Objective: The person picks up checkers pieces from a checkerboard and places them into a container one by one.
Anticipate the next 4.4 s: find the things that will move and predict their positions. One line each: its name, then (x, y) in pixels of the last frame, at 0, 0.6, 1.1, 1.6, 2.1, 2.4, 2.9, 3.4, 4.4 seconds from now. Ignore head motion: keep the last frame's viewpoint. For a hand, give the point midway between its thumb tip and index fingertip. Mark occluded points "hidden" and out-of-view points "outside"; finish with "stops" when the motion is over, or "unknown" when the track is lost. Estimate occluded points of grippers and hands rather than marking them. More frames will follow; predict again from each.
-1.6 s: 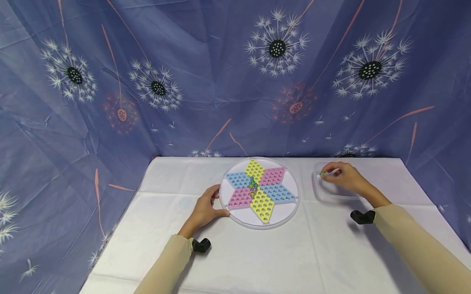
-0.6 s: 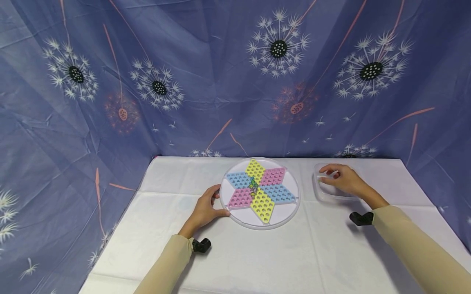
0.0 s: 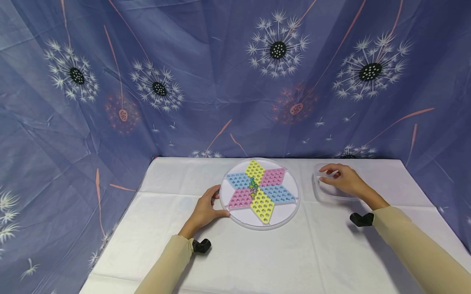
right hand: (325, 176) (326, 169) (323, 164) (319, 163) (308, 163) (297, 165) (276, 169) (265, 173) (259, 187)

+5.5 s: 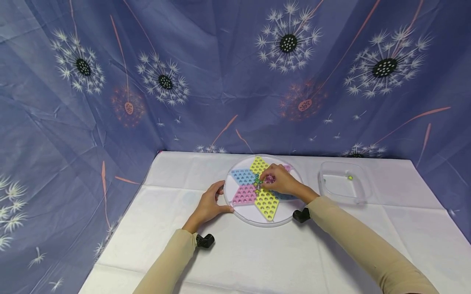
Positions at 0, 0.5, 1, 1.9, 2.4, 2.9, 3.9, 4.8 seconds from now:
green glass marble: (260, 184) (262, 177) (263, 168) (261, 158) (269, 158) (290, 158) (331, 165) (333, 173)
right hand: (264, 185) (266, 179) (267, 169) (265, 161) (274, 160) (296, 161) (337, 167) (338, 173)

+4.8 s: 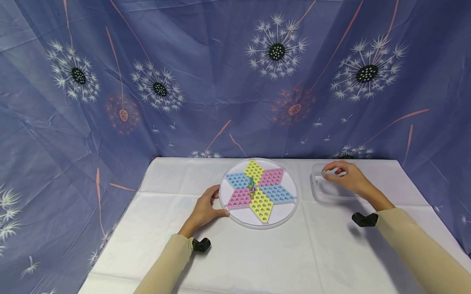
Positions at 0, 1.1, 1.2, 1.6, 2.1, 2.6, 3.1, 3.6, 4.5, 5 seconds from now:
green glass marble: (324, 173) (320, 177) (320, 177) (320, 178) (337, 177) stops
right hand: (328, 173) (324, 179) (324, 179) (324, 179) (323, 177) (322, 176) (316, 171) (297, 171) (262, 179) (258, 184)

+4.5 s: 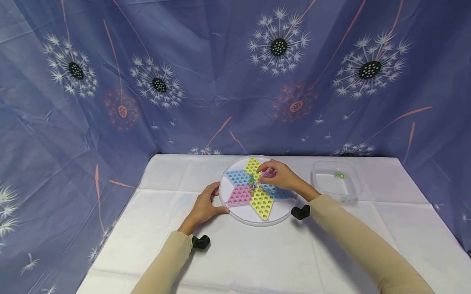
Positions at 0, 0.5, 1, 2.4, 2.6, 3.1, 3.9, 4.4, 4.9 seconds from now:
clear glass marble: (252, 188) (252, 188) (252, 187) (253, 187) (253, 187) (255, 184) (259, 172) (261, 171) (274, 169)
right hand: (262, 177) (259, 182) (259, 186) (259, 189) (258, 189) (260, 187) (263, 174) (265, 174) (277, 171)

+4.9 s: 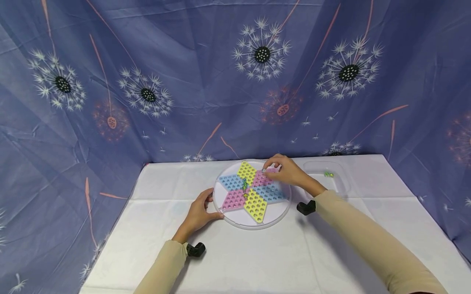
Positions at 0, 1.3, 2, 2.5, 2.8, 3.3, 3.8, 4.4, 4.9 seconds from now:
clear glass marble: (264, 171) (314, 168) (310, 178) hidden hidden hidden hidden hidden hidden
right hand: (268, 173) (319, 169) (316, 178) (315, 177) (314, 176) (312, 173) (298, 168) (272, 169) (256, 171)

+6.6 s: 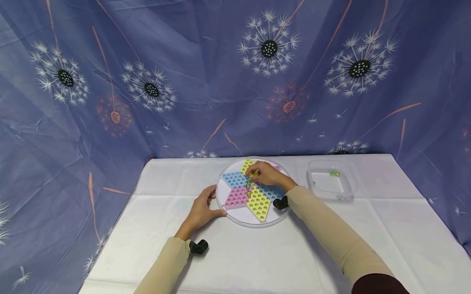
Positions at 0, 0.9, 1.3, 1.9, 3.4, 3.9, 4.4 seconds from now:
blue glass marble: (247, 178) (247, 178) (248, 176) (248, 166) (266, 162) (299, 160) (322, 161)
right hand: (251, 179) (251, 178) (252, 177) (252, 168) (270, 165) (303, 163) (325, 163)

